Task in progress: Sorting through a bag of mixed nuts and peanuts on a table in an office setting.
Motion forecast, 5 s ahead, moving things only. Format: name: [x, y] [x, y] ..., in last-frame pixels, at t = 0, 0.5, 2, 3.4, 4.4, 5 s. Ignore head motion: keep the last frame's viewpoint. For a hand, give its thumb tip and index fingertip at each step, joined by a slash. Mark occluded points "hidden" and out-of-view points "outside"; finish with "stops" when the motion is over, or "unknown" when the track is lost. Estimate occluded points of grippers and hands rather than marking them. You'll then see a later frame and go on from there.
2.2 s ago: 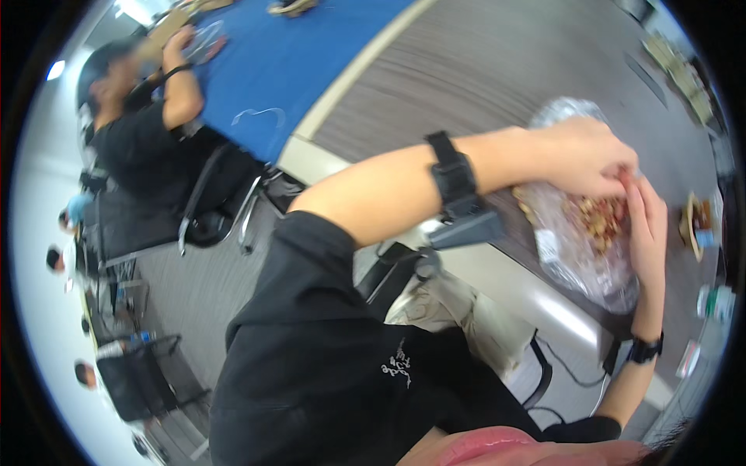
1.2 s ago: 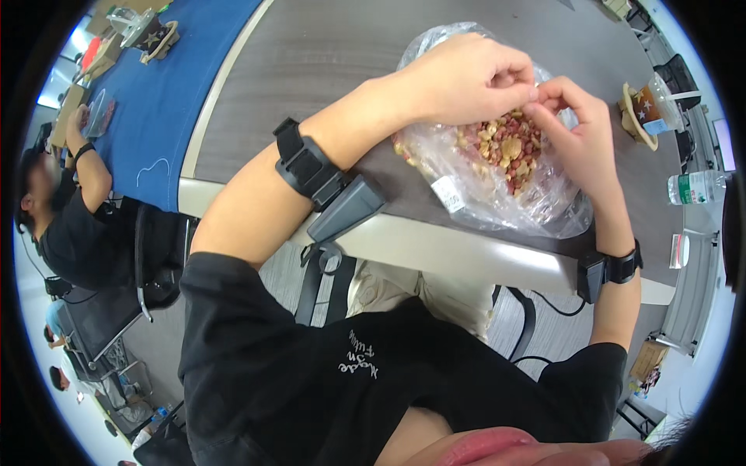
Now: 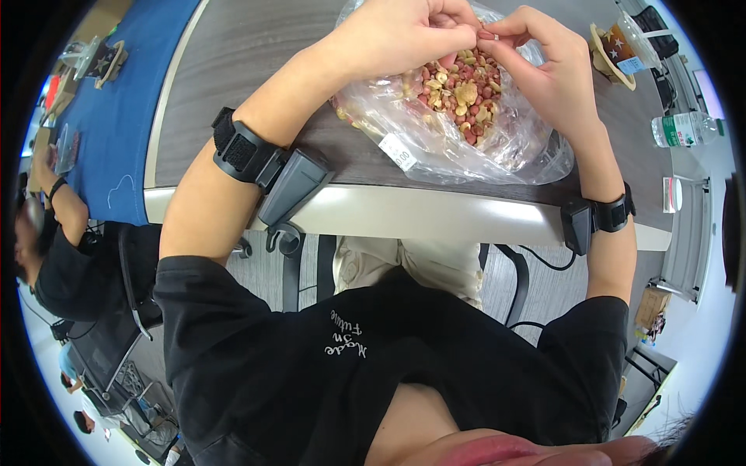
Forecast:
small red-skinned peanut: [484, 35] [492, 29] [495, 25] [494, 19] [479, 30] [484, 28]
left hand: [471, 34]/[471, 42] [481, 31]/[475, 35] [487, 24]/[488, 29] [483, 16]/[484, 27] [469, 32]/[469, 45] [472, 26]/[474, 40]
right hand: [491, 40]/[496, 30] [493, 36]/[499, 21] [500, 30]/[504, 19] [505, 23]/[498, 9] [490, 40]/[483, 24] [493, 36]/[485, 24]

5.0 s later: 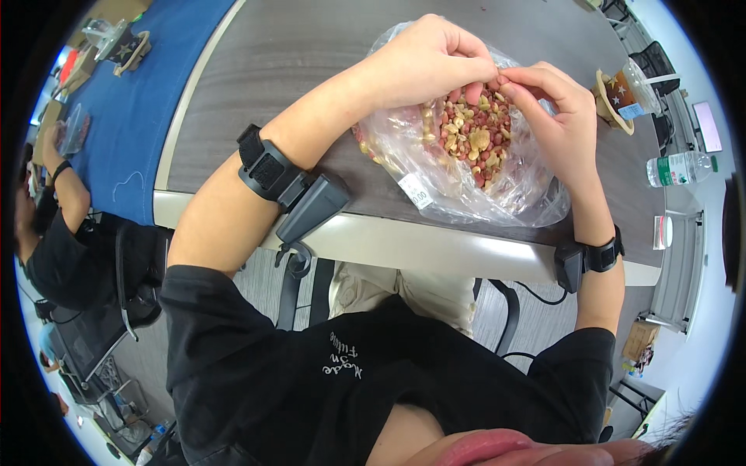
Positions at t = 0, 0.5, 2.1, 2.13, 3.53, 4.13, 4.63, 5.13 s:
small red-skinned peanut: [500, 77] [505, 77] [502, 76] [503, 75] hidden [507, 90] [504, 88] [500, 86]
left hand: [490, 74]/[490, 87] [499, 77]/[494, 87] [488, 71]/[486, 80] [487, 67]/[485, 76] [498, 92]/[495, 93] [498, 85]/[484, 83] stops
right hand: [508, 85]/[501, 73] [510, 82]/[511, 72] [510, 84]/[508, 69] [511, 83]/[508, 67] [504, 99]/[512, 94] [502, 91]/[510, 81] [503, 91]/[510, 81] [508, 87]/[515, 80]

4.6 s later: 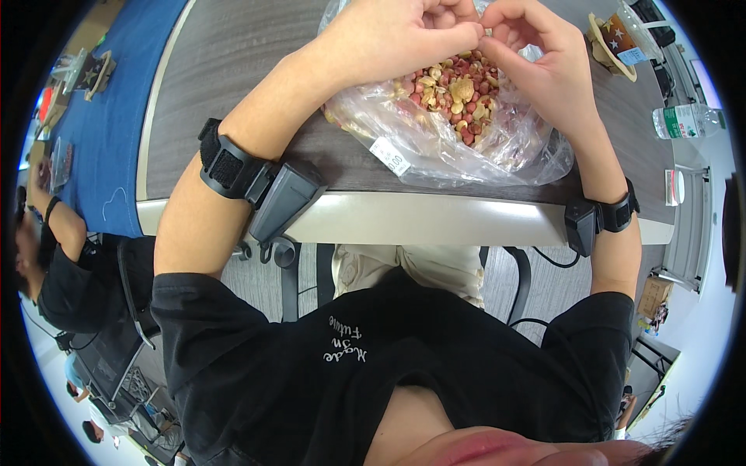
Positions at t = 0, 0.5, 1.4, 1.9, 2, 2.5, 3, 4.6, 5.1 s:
small red-skinned peanut: [486, 31] [481, 29] [469, 42] [469, 27] [474, 28] [485, 26] hidden hidden hidden
left hand: [474, 31]/[455, 34] [474, 26]/[464, 30] [458, 39]/[461, 33] [460, 21]/[469, 13] [460, 22]/[463, 14] [466, 27]/[461, 19] [488, 37]/[488, 26] [463, 45]/[463, 38] [461, 66]/[457, 55]
right hand: [485, 35]/[491, 24] [490, 30]/[497, 22] [487, 44]/[481, 42] [494, 37]/[480, 27] [489, 33]/[480, 23] [489, 26]/[487, 17] [518, 35]/[509, 28] unknown

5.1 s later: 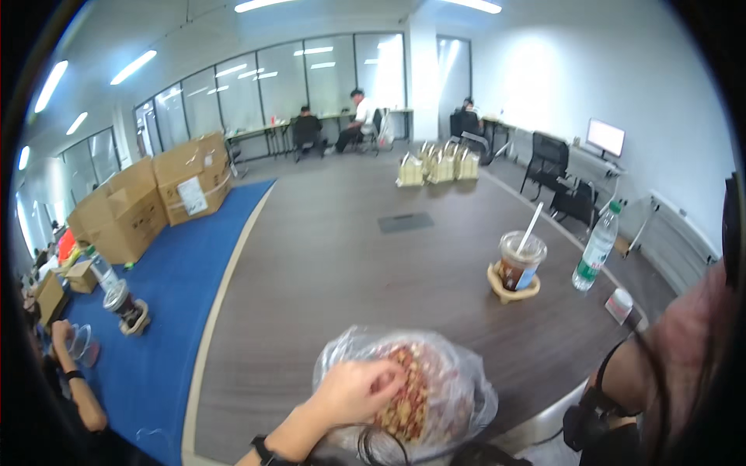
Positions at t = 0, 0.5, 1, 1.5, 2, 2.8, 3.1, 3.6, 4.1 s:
left hand: [397, 382]/[394, 375] [395, 377]/[392, 372] [380, 345]/[379, 332] outside/[156, 464] outside [288, 446]/[307, 429] outside unknown

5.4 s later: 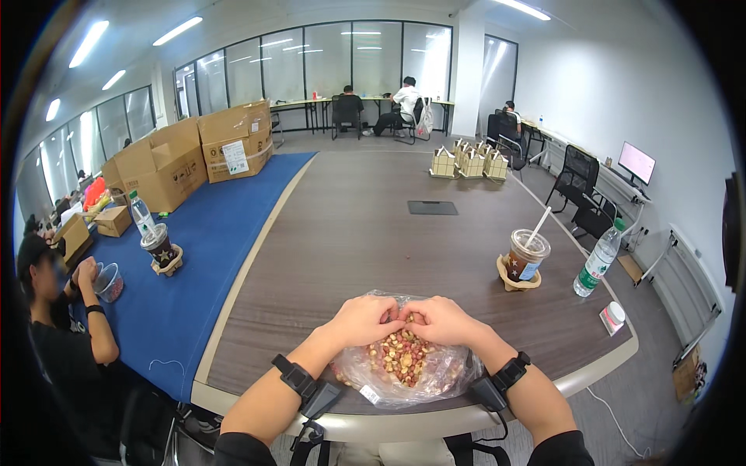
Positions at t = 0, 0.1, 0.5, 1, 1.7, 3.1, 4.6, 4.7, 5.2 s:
left hand: [402, 324]/[389, 317] [401, 324]/[388, 318] [402, 323]/[388, 317] [397, 310]/[390, 310] [384, 319]/[383, 315] [397, 314]/[377, 319] [390, 320]/[384, 312] stops
right hand: [410, 323]/[405, 317] [412, 324]/[406, 321] [413, 324]/[406, 320] [423, 310]/[419, 307] [420, 315]/[416, 310] stops

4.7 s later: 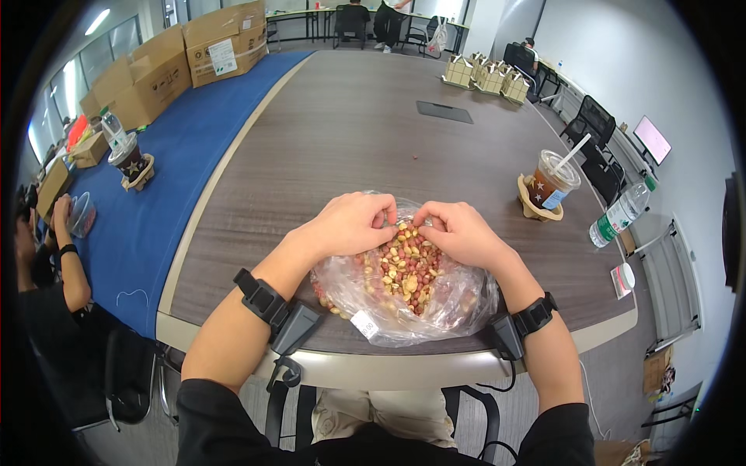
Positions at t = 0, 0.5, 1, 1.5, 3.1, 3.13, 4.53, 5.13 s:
left hand: [392, 230]/[385, 220] [390, 227]/[387, 221] [400, 227]/[393, 223] [395, 231]/[388, 223] [406, 223]/[392, 223] [405, 222]/[391, 223] [405, 230]/[396, 223] [402, 230]/[395, 223]

